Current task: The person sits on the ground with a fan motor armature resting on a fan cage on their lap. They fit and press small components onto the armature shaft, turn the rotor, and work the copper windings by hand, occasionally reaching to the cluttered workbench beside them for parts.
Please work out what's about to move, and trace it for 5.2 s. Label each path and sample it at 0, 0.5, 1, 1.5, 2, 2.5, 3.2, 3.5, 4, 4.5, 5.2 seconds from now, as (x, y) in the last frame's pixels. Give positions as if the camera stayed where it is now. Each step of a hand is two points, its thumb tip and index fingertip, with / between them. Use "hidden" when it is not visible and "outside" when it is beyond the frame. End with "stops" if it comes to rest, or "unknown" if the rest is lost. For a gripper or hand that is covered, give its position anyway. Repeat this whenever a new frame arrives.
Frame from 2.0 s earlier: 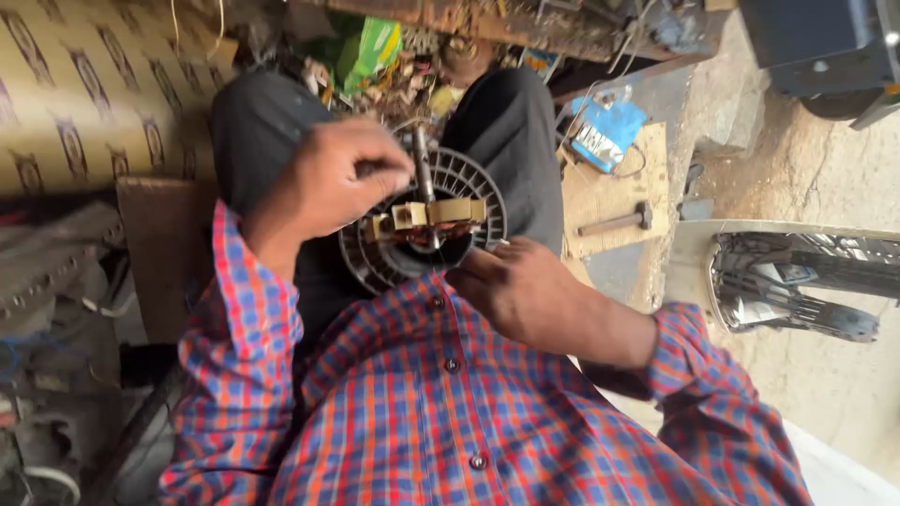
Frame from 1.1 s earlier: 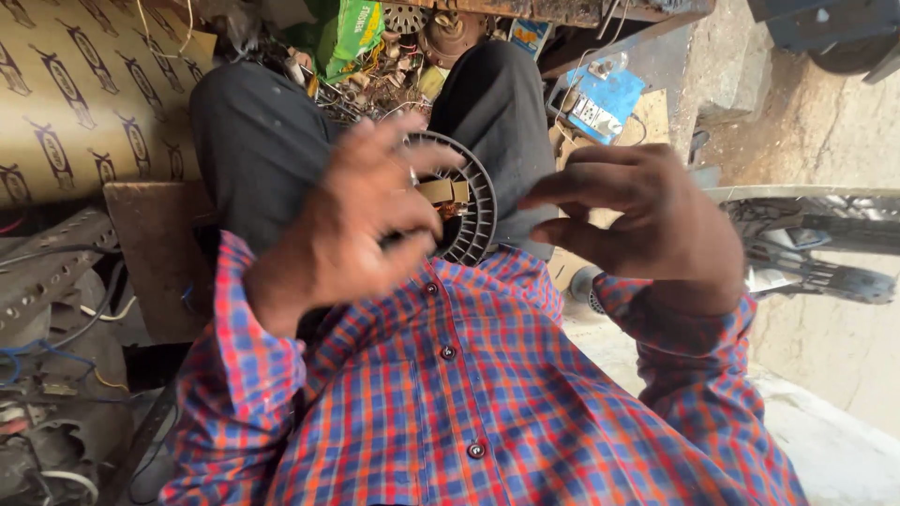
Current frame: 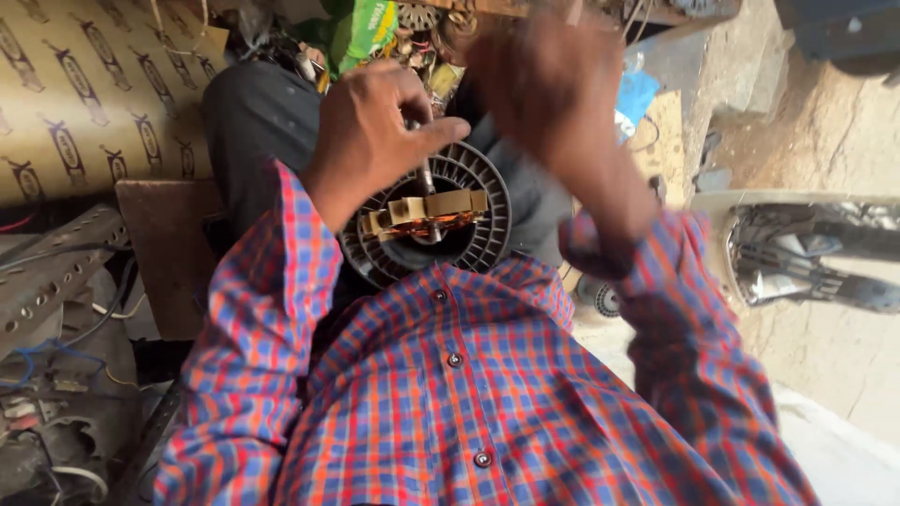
fan motor armature with steel shaft and copper windings: (426, 209) (438, 205) (435, 209) (427, 203) (430, 204) (443, 200) (446, 201) (424, 207) (431, 203) (451, 203) (446, 202)
left hand: (452, 133)/(413, 128) (437, 227)/(434, 221) (448, 187)/(427, 139) (450, 189)/(452, 172) (465, 138)/(434, 122) (426, 227)/(428, 222) (404, 184)/(412, 165) (425, 147)/(424, 140) (468, 148)/(431, 131) (426, 221)/(427, 214) (416, 206)/(411, 185)
right hand: (485, 81)/(485, 74) (468, 148)/(469, 141) (490, 250)/(494, 243) (471, 238)/(460, 233) (475, 90)/(482, 96) (468, 106)/(472, 92) (484, 80)/(479, 76) (487, 276)/(486, 270) (476, 93)/(476, 96) (474, 108)/(488, 96) (473, 96)/(472, 85)

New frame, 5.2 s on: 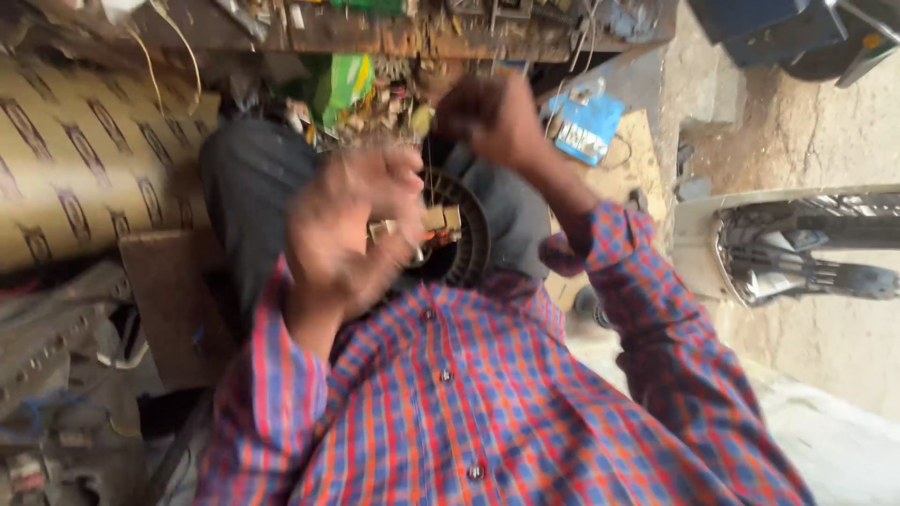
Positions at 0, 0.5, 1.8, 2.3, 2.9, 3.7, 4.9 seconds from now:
fan motor armature with steel shaft and copper windings: (425, 224) (409, 238) (402, 234) (409, 232) (401, 236) (414, 228) (401, 231)
left hand: (397, 229)/(391, 211) (409, 249)/(422, 232) (417, 245)/(421, 224) (403, 200)/(403, 193) (420, 214)/(416, 201) (408, 202)/(418, 198) (430, 213)/(427, 198)
right hand: (444, 130)/(442, 120) (484, 216)/(478, 209) (478, 204)/(502, 204) (449, 288)/(447, 280) (428, 231)/(436, 224) (476, 310)/(455, 296) (453, 250)/(445, 245)

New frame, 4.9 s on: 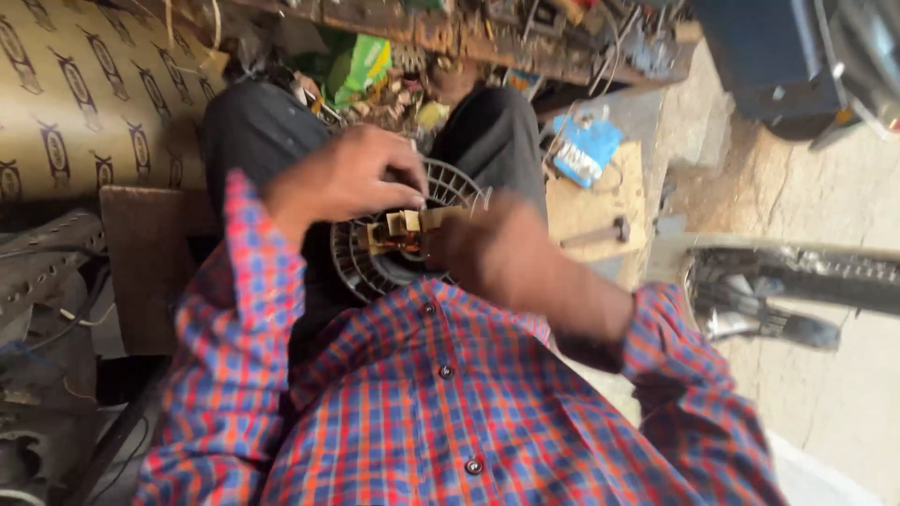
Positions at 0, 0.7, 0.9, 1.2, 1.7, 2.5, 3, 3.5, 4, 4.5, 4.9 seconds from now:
fan motor armature with steel shaft and copper windings: (415, 225) (423, 224) (420, 228) (424, 221) (437, 224) (424, 223) (424, 221) (412, 222) (435, 223) (421, 233) (417, 227)
left hand: (448, 212)/(446, 195) (435, 203)/(436, 192) (436, 255)/(436, 239) (453, 173)/(429, 157) (423, 229)/(428, 216) (460, 182)/(428, 160) (431, 257)/(429, 249) (434, 187)/(433, 176) (409, 177)/(409, 173) (426, 249)/(436, 236) (443, 211)/(442, 198)
right hand: (460, 250)/(453, 245) (450, 264)/(462, 264) (498, 210)/(512, 207) (461, 142)/(464, 140) (465, 133)/(473, 128) (466, 131)/(472, 130) (493, 237)/(493, 229) (444, 206)/(462, 193) (469, 118)/(469, 116) (498, 193)/(499, 189) (434, 255)/(445, 252)

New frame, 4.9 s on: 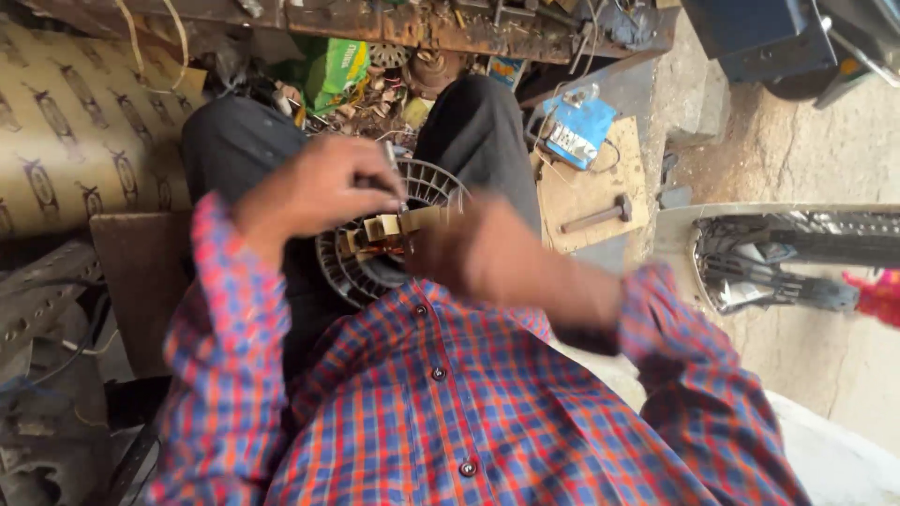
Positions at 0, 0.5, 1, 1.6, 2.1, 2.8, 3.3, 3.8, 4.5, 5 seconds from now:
fan motor armature with steel shaft and copper windings: (399, 228) (410, 223) (408, 219) (415, 201) (405, 215) (405, 224) (406, 221) (406, 221) (408, 203) (406, 205)
left hand: (425, 209)/(423, 195) (433, 166)/(414, 153) (416, 251)/(410, 243) (213, 218)/(196, 215) (297, 154)/(278, 124) (356, 83)/(353, 66) outside outside (429, 294)/(430, 280) (429, 269)/(426, 256)
right hand: (420, 254)/(430, 251) (441, 108)/(446, 108) (472, 168)/(462, 162) (467, 128)/(461, 130) (476, 222)/(428, 196) (472, 186)/(437, 200) (465, 188)/(470, 186) (449, 131)/(447, 145) (418, 228)/(407, 194) (418, 231)/(407, 201)

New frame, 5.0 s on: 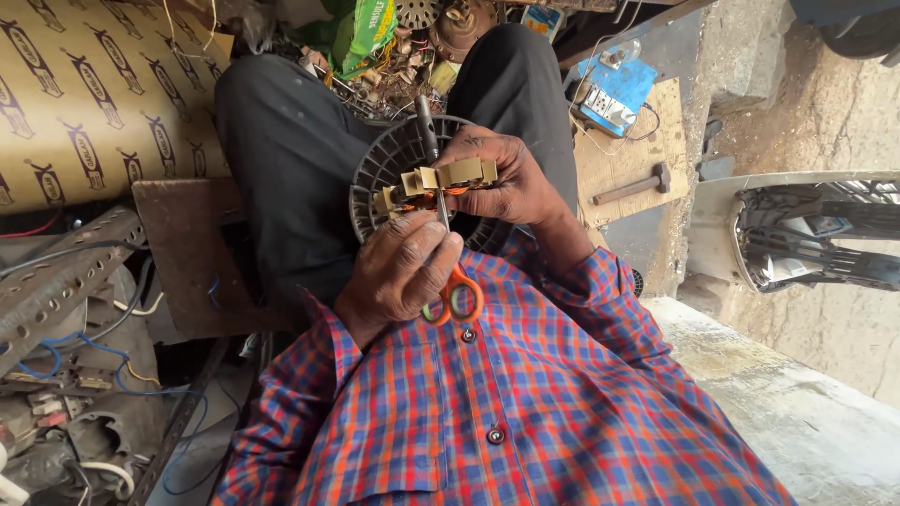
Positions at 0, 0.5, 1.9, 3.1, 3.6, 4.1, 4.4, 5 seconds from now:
orange-handled scissors: (450, 274) (458, 255) (404, 244) stops
left hand: (461, 248)/(460, 235) (459, 230)/(460, 209) (390, 241)/(375, 235) (449, 151)/(461, 142) (458, 166)/(451, 153) (466, 122)/(447, 115) (461, 166)/(462, 153) (466, 125)/(472, 116)
right hand: (449, 208)/(438, 175) (452, 207)/(435, 170) (469, 69)/(480, 60) (497, 239)/(507, 236) (489, 229)/(497, 221) (477, 85)/(475, 77) (505, 248)/(494, 240) (502, 258)/(495, 245)

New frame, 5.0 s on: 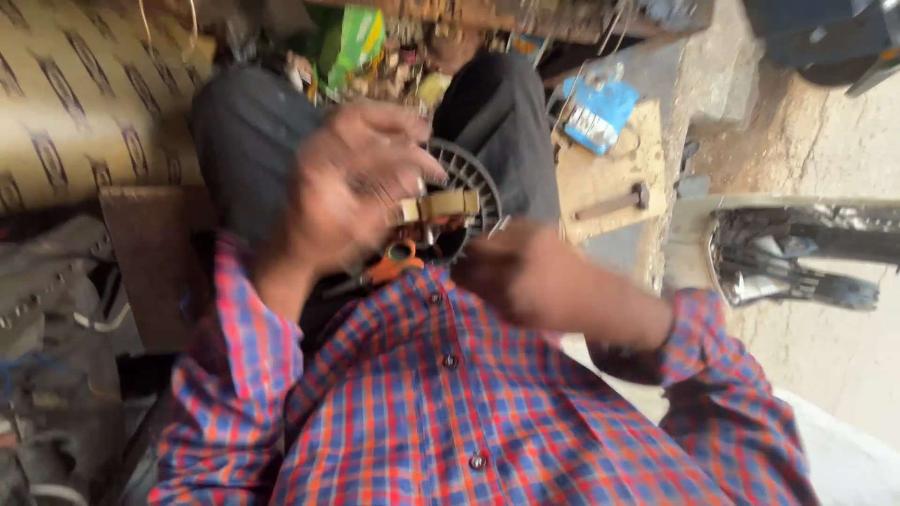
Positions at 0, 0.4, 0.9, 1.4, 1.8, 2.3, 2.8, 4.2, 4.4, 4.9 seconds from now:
fan motor armature with steel shaft and copper windings: (429, 208) (432, 206) (434, 203) (421, 211) (406, 213) (434, 207) (443, 202) (427, 205) (421, 209) (437, 206)
left hand: (449, 157)/(456, 148) (470, 152)/(437, 127) (410, 207)/(402, 196) (427, 228)/(428, 219) (461, 195)/(453, 178) (460, 145)/(437, 134) (416, 224)/(423, 220) (453, 144)/(425, 127) (433, 165)/(431, 154) (441, 150)/(426, 146)
right hand: (483, 282)/(476, 269) (473, 123)/(470, 115) (476, 101)/(473, 96) (490, 184)/(492, 177) (482, 241)/(483, 228) (478, 101)/(481, 99) (465, 103)/(476, 95) (474, 106)/(470, 101) (473, 274)/(469, 271) (475, 80)/(478, 83)

